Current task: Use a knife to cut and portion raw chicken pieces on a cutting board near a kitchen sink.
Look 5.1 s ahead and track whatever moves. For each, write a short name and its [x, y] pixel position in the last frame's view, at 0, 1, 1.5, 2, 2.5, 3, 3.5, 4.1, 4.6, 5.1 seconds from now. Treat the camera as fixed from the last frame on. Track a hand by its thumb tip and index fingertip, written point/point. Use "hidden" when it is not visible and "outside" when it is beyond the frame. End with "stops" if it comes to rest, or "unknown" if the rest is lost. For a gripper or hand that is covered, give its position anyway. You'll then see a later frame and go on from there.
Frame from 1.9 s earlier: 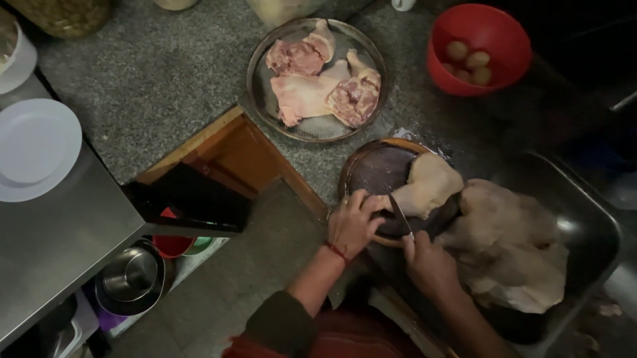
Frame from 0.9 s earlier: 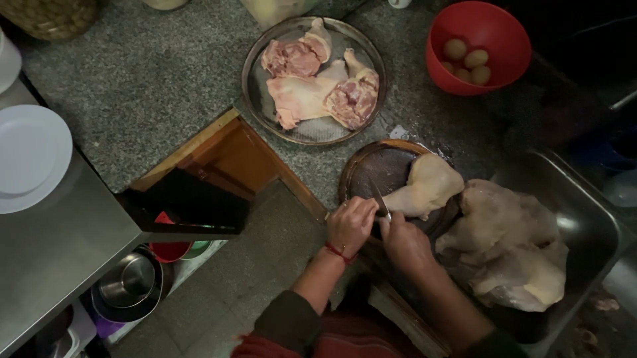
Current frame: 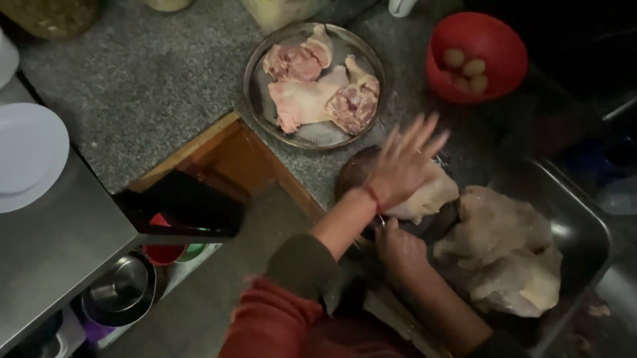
kitchen knife: [380, 220] [378, 224] [384, 230] [381, 227] [395, 245] [442, 322] [442, 284] [442, 231] [404, 219] [397, 216]
raw chicken leg quarter: [428, 194] [420, 192] [420, 191] [421, 193] [421, 193] [434, 191] [416, 184] [411, 213] [410, 212] [409, 208]
small chicken ankle knob: hidden hidden hidden [358, 209] [323, 202] outside outside hidden hidden hidden
left hand: [432, 172]/[438, 132] [367, 216]/[365, 206] [365, 215]/[362, 207] [361, 222]/[358, 215] [341, 206]/[333, 198] [460, 242]/[483, 215] [422, 185]/[423, 178] [396, 227]/[388, 191] [384, 216]/[381, 192] [385, 212]/[380, 189]
right hand: [377, 229]/[391, 231] [378, 240]/[392, 240] [390, 254]/[404, 259] [384, 245]/[399, 246] [401, 274]/[415, 276] [438, 344]/[447, 353] [464, 330]/[467, 337] [443, 261]/[453, 244] [411, 247]/[417, 230] [400, 238]/[404, 216]

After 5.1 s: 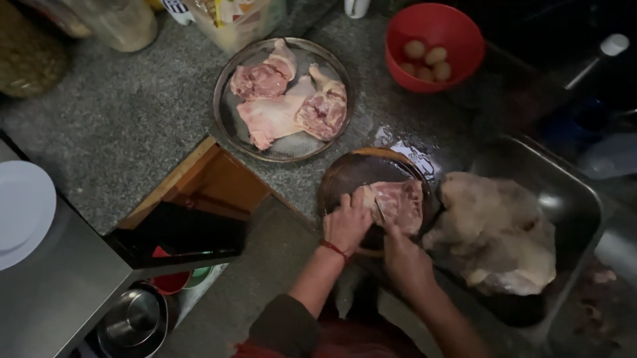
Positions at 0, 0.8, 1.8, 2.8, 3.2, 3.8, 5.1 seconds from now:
kitchen knife: [381, 214] [397, 244] [465, 231] [392, 213] [387, 216] [414, 260] [438, 206]
raw chicken leg quarter: [393, 204] [393, 206] [398, 205] [401, 202] [399, 200] [403, 204] [404, 217]
left hand: [369, 212]/[361, 190] [369, 211]/[358, 187] [404, 245]/[399, 226] [377, 222]/[372, 198] [375, 220]/[370, 199] [383, 203]/[369, 182] [387, 220]/[393, 209]
right hand: [386, 236]/[388, 213] [408, 278]/[411, 259] [477, 267]/[481, 247] [396, 235]/[404, 215] [388, 234]/[396, 216] [416, 290]/[419, 267] [431, 232]/[437, 216]

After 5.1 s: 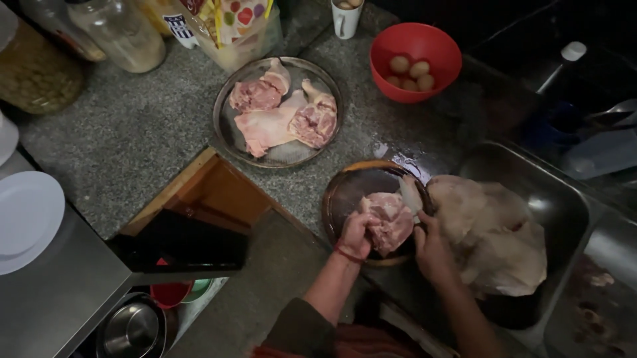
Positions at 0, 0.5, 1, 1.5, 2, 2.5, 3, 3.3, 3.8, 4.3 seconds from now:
kitchen knife: [422, 204] [373, 232] [372, 236] [368, 235] [365, 230] [374, 229] [358, 217] [389, 225] [419, 231] [447, 227]
raw chicken leg quarter: [391, 216] [385, 215] [384, 214] [384, 213] [382, 210] [381, 212] [385, 209] [377, 215] [387, 210] [331, 128]
left hand: [375, 219]/[381, 209] [357, 206]/[349, 198] [359, 206]/[349, 197] [354, 202]/[346, 197] [353, 202]/[344, 199] [350, 207]/[341, 198] [349, 207]/[342, 201] [346, 207]/[337, 200] [379, 224]/[355, 208] [314, 116]/[307, 107]
right hand: [417, 229]/[423, 214] [386, 264]/[389, 242] [379, 267]/[382, 246] [378, 273]/[378, 249] [373, 268]/[373, 245] [382, 263]/[386, 241] [367, 247]/[365, 221] [398, 262]/[399, 240] [429, 258]/[434, 242] [456, 255]/[463, 239]

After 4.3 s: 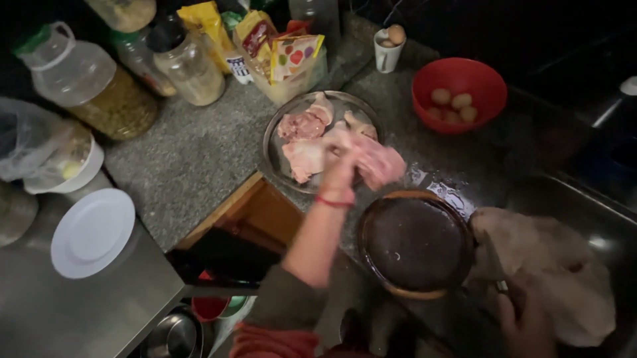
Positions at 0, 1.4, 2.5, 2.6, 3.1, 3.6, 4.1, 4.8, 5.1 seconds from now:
kitchen knife: [495, 265] outside [547, 295] [527, 285] [443, 255] [407, 237] [408, 245] [401, 244] [407, 245]
raw chicken leg quarter: [373, 159] [330, 128] stops
raw chicken leg quarter: [506, 237] [504, 239] [430, 219] [429, 221] [442, 221] [441, 220] [439, 219] [438, 218] [448, 216]
left hand: [359, 150]/[352, 140] [511, 280]/[481, 254] [396, 229]/[400, 236] [394, 232]/[391, 231] [392, 249]/[391, 236] [389, 247]/[385, 237] [387, 243]/[384, 235] [386, 230]/[384, 220] [438, 203]/[440, 176]
right hand: [505, 296]/[512, 279] outside [556, 330]/[565, 311] [540, 322]/[548, 305] [461, 286]/[461, 266] [425, 254]/[420, 240] [424, 260]/[418, 244] [418, 272]/[411, 248] [422, 273]/[412, 248]

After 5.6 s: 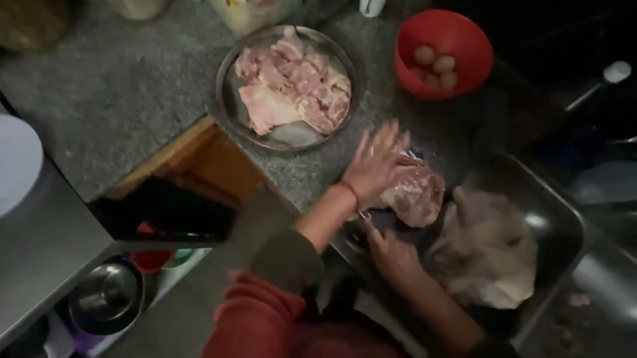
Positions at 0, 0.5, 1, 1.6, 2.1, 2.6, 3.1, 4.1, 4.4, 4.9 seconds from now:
kitchen knife: [363, 216] [365, 218] [363, 224] [369, 232] [364, 222] [378, 220] [424, 239] [452, 258] [390, 241] [385, 242]
raw chicken leg quarter: [413, 194] [413, 194] [410, 200] [413, 202] [408, 197] [404, 196] [408, 197] [412, 213] [407, 209] [403, 207]
left hand: [410, 172]/[409, 131] [410, 179]/[408, 138] [356, 221]/[350, 213] [404, 175]/[410, 142] [355, 218]/[349, 210] [356, 219]/[345, 206] [362, 223]/[353, 213] [367, 242]/[364, 225] [364, 241]/[359, 228] [361, 238]/[363, 228]
right hand: [379, 246]/[371, 227] [377, 252]/[369, 227] [366, 250]/[375, 232] [369, 246]/[383, 246] [366, 239]/[381, 241] [385, 239]/[393, 234] [430, 262]/[432, 272] [448, 275]/[446, 283] [399, 263]/[405, 270] [391, 264]/[394, 272]

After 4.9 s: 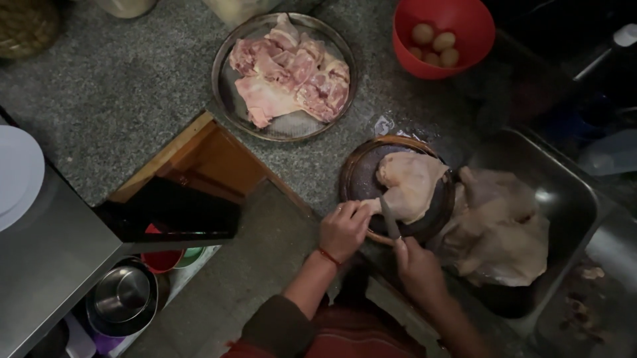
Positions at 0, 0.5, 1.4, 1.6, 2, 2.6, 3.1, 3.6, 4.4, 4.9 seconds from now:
kitchen knife: [391, 222] [379, 221] [370, 206] [374, 212] [372, 209] [370, 226] [368, 213] [376, 224] [374, 221] [402, 232]
left hand: [367, 218]/[369, 208] [364, 214]/[362, 210] [361, 214]/[360, 211] [386, 166]/[384, 147] [445, 148]/[452, 101] [409, 174]/[417, 140] [372, 186]/[371, 168] [362, 220]/[359, 211] [362, 227]/[357, 221] [362, 219]/[360, 210]
right hand: [398, 243]/[401, 250] [386, 241]/[395, 249] [371, 224]/[384, 225] [371, 226]/[385, 226] [373, 227]/[387, 227] [371, 230]/[384, 231] [369, 229]/[383, 230] [374, 239]/[389, 242] [377, 241]/[390, 243] [407, 260]/[422, 262]

